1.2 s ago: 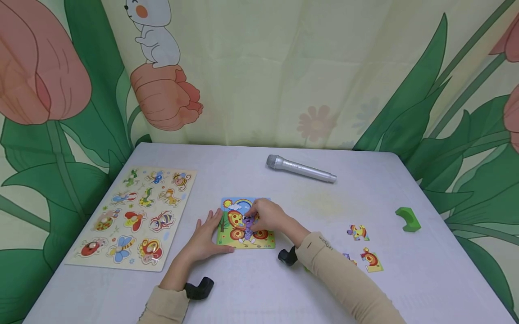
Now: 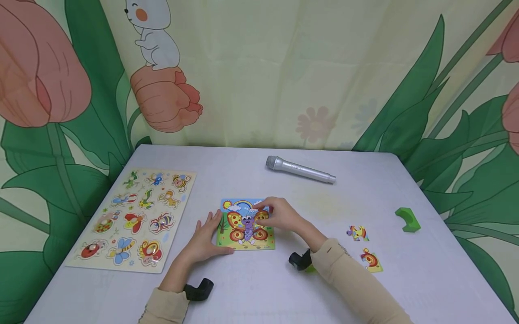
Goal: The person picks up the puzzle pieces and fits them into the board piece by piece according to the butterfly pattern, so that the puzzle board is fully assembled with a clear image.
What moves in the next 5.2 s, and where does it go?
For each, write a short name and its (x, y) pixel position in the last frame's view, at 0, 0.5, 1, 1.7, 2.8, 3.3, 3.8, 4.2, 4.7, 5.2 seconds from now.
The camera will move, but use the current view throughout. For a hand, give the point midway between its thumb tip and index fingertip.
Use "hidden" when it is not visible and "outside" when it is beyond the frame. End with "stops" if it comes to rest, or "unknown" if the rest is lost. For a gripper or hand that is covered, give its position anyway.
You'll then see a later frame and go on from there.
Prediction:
yellow upper wing puzzle piece: (358, 233) (358, 233) (358, 233) (358, 233) (358, 233) (354, 231) (330, 226) (305, 222) (277, 219) (263, 219)
right hand: (257, 217) (282, 214) (316, 217) (353, 228) (366, 236) (361, 234) (338, 228) (312, 225) (283, 222) (270, 222)

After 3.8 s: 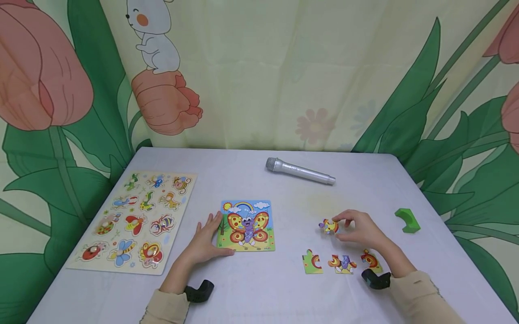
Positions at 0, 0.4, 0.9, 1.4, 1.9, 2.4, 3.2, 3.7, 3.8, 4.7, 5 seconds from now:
yellow upper wing puzzle piece: (329, 227) (304, 223) (276, 220) (263, 220) (261, 221) (260, 221) (260, 222) (265, 221) stops
right hand: (338, 229) (312, 226) (283, 223) (269, 223) (266, 224) (266, 226) (265, 226) (268, 223) (271, 223) (313, 250) (319, 258)

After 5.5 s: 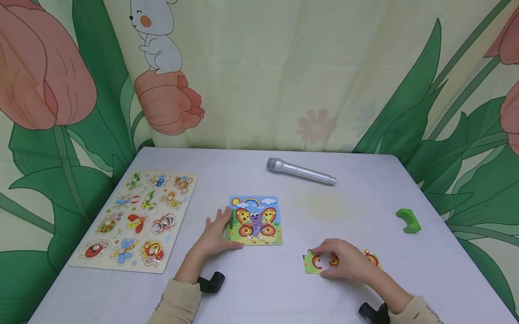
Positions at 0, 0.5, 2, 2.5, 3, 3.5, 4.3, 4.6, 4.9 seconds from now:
green corner puzzle piece: (312, 262) (309, 260) (248, 231) (239, 231) stops
right hand: (319, 265) (315, 264) (255, 234) (245, 234) (243, 236) (243, 236) (243, 234) (249, 230) (257, 229)

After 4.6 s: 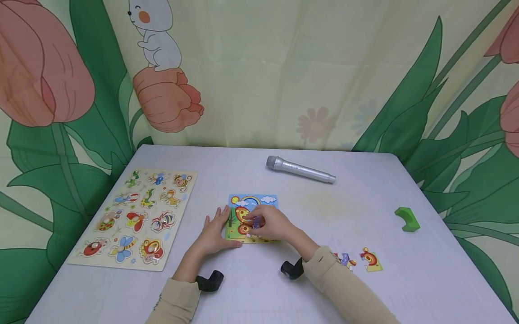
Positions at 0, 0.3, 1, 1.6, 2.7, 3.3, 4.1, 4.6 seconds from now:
purple butterfly body puzzle piece: (345, 261) (345, 261) (345, 261) (345, 261) (341, 262) (335, 259) (301, 241) (275, 234)
right hand: (248, 228) (256, 227) (288, 233) (322, 243) (346, 265) (342, 261) (310, 245) (284, 238)

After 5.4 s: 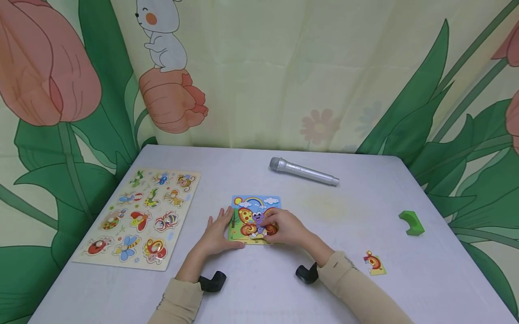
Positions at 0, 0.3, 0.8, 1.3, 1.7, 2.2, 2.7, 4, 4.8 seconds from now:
right hand: (264, 234) (262, 235) (262, 236) (262, 236) (261, 235) (265, 233) (284, 234) (358, 251) (376, 267)

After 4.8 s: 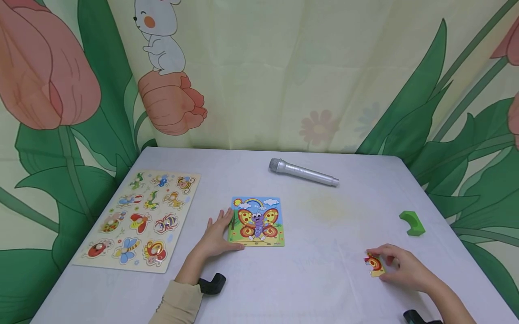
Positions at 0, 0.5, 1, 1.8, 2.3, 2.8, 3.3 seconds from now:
orange lower wing puzzle piece: (375, 265) (375, 265) (374, 264) (328, 244) (297, 236) (279, 233) hidden
right hand: (376, 267) (378, 268) (375, 267) (331, 246) (300, 240) (282, 237) unknown

